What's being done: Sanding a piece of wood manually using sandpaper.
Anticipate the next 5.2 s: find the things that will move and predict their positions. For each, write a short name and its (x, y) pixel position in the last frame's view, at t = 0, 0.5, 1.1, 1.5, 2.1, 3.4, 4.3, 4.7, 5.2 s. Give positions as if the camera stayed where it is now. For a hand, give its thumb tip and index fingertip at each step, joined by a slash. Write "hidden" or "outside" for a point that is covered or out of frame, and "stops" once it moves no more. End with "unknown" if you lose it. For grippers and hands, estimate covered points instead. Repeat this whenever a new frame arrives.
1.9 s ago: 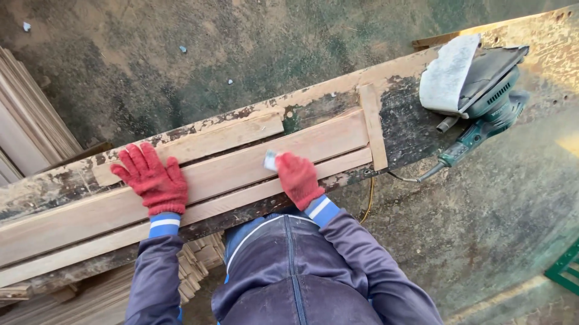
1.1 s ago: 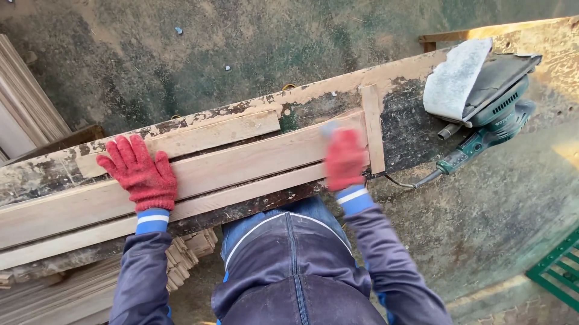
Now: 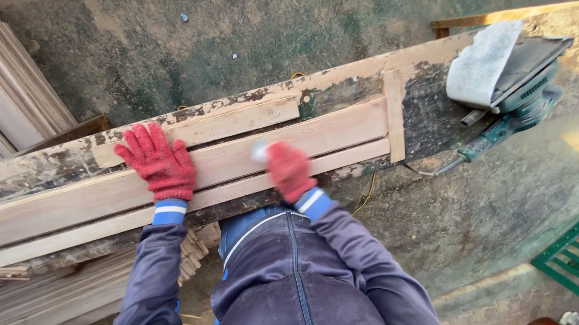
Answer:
small folded sandpaper: (261, 152) (321, 117) (313, 141) (233, 168) (257, 158) (167, 194) (261, 150) (317, 131) (274, 145)
left hand: (185, 143)/(155, 124) (162, 163)/(134, 143) (144, 176)/(119, 147) (142, 178)/(116, 150) (137, 180)/(109, 153) (112, 197)/(87, 167) (111, 199)/(84, 168) (107, 197)/(81, 167) (102, 199)/(66, 171)
right hand: (278, 150)/(277, 151) (320, 129)/(324, 123) (312, 143)/(312, 137) (244, 162)/(238, 156) (254, 160)/(252, 158) (194, 190)/(188, 176) (275, 163)/(271, 143) (322, 146)/(318, 129) (294, 157)/(283, 140)

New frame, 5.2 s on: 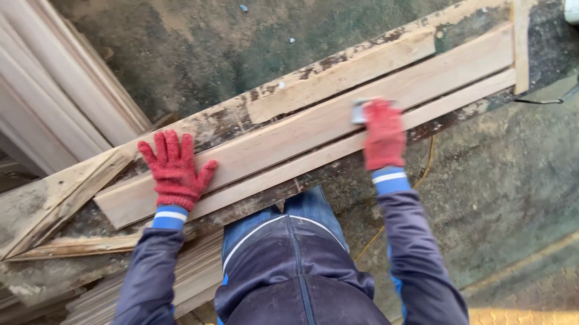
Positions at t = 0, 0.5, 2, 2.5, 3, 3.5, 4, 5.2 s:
small folded sandpaper: (361, 112) (303, 129) (68, 225) (114, 212) (161, 198) (221, 177) (218, 180) (318, 149)
long wide pale wooden plank: (306, 131) (270, 144) (181, 171) (174, 170) (191, 167) (230, 154) (247, 152) (263, 147)
left hand: (217, 160)/(188, 133) (109, 185)/(90, 189) (75, 191)/(62, 199) (73, 191)/(62, 200) (65, 201)/(59, 202) (61, 203)/(40, 192) (194, 133)/(159, 118) (192, 136)/(163, 121)
right hand: (381, 123)/(372, 105) (299, 141)/(301, 132) (83, 220)/(82, 216) (67, 228)/(55, 220) (166, 203)/(162, 195) (222, 181)/(226, 175) (232, 176)/(234, 171) (320, 148)/(326, 142)

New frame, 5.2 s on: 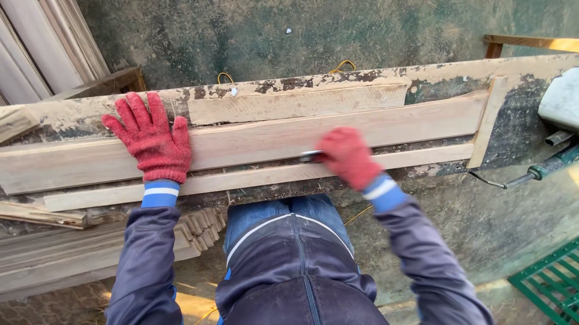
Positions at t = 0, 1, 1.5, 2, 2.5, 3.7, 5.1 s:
small folded sandpaper: (311, 156) (410, 147) (456, 140) (479, 124) (419, 114) (249, 131) (31, 153)
long wide pale wooden plank: (249, 144) (249, 144) (249, 144) (249, 144) (242, 140) (260, 135) (275, 138)
left hand: (184, 115)/(152, 91) (313, 110)/(289, 85) (311, 112)/(286, 87) (314, 116)/(284, 89) (313, 122)/(265, 110) (139, 188)/(89, 173) (130, 180)/(81, 159)
right hand: (314, 156)/(321, 152) (417, 144)/(422, 143) (463, 140)/(469, 134) (483, 130)/(486, 128) (436, 116)/(425, 113) (262, 137)/(253, 132) (55, 148)/(48, 148)

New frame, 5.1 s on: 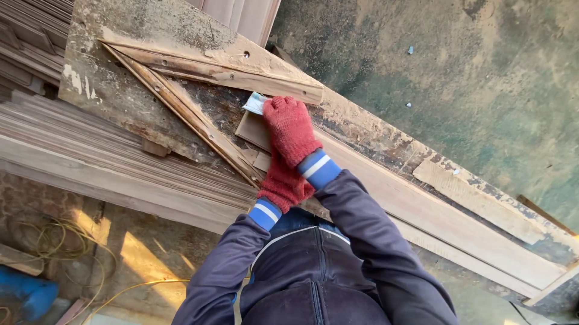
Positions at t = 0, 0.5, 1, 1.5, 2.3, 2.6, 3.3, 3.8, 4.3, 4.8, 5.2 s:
small folded sandpaper: (256, 104) (292, 119) (392, 173) (454, 210) (513, 245) (563, 276) (560, 282) (553, 267) (530, 278) (519, 270) (503, 266)
long wide pale wooden plank: (398, 199) (398, 199) (398, 199) (398, 199) (398, 199) (398, 199) (398, 199) (386, 194) (367, 185) stops
left hand: (323, 176)/(309, 141) (326, 177)/(313, 139) (330, 176)/(316, 142) (348, 177)/(324, 141) (450, 198)/(436, 172) (452, 202)/(439, 174) (503, 261)/(511, 232) (512, 258)/(518, 234) (511, 259)/(519, 237) (509, 259)/(519, 237) (504, 254)/(516, 234)
right hand: (277, 112)/(273, 109) (307, 125)/(304, 126) (399, 178)/(396, 175) (462, 218)/(458, 210) (521, 252)/(521, 247) (567, 282)/(569, 277) (553, 280)/(553, 286) (544, 270)/(546, 278) (533, 280)/(537, 279) (522, 272)/(525, 272) (507, 268)/(511, 266)

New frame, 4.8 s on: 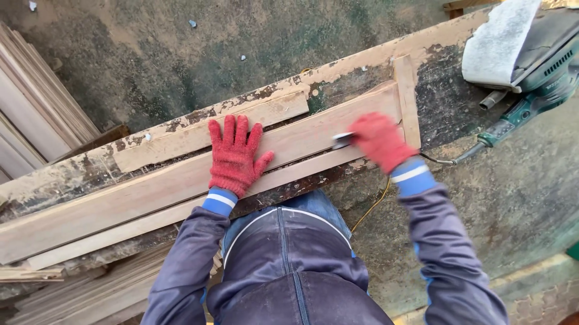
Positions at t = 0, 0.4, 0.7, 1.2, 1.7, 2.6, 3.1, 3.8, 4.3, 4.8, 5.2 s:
small folded sandpaper: (343, 140) (297, 160) (359, 133) (299, 154) (331, 136) (361, 130) (273, 162) (363, 120) (319, 137) (166, 208) (138, 204)
left hand: (273, 157)/(259, 128) (269, 155)/(258, 127) (215, 161)/(198, 135) (177, 185)/(158, 156) (180, 182)/(162, 156) (179, 180)/(161, 155) (180, 182)/(162, 155) (179, 182)/(160, 157) (168, 187)/(149, 162) (59, 204)/(22, 191) (53, 207)/(23, 193)
right hand: (348, 139)/(350, 136) (305, 158)/(306, 153) (360, 140)/(365, 133) (297, 163)/(299, 158) (320, 145)/(330, 145) (353, 140)/(359, 144) (277, 168)/(285, 162) (347, 134)/(359, 131) (311, 149)/(318, 142) (179, 209)/(180, 201) (146, 214)/(149, 205)

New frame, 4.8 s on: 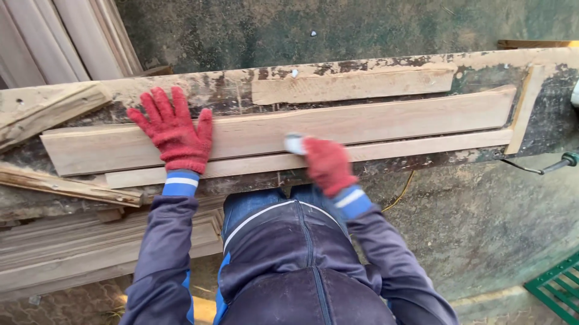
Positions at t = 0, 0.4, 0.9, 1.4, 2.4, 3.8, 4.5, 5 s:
small folded sandpaper: (295, 144) (274, 133) (298, 118) (358, 114) (259, 136) (492, 98) (412, 125) (400, 124)
left hand: (210, 111)/(175, 87) (204, 113)/(173, 90) (199, 112)/(168, 90) (199, 112)/(171, 91) (124, 122)/(85, 107) (395, 94)/(386, 68) (393, 94)/(388, 66) (339, 85)/(315, 56)
right hand: (310, 147)/(311, 140) (280, 144)/(284, 137) (294, 131)/(297, 125) (342, 129)/(350, 120) (274, 139)/(267, 130) (490, 107)/(493, 103) (429, 125)/(422, 127) (416, 121)/(411, 124)

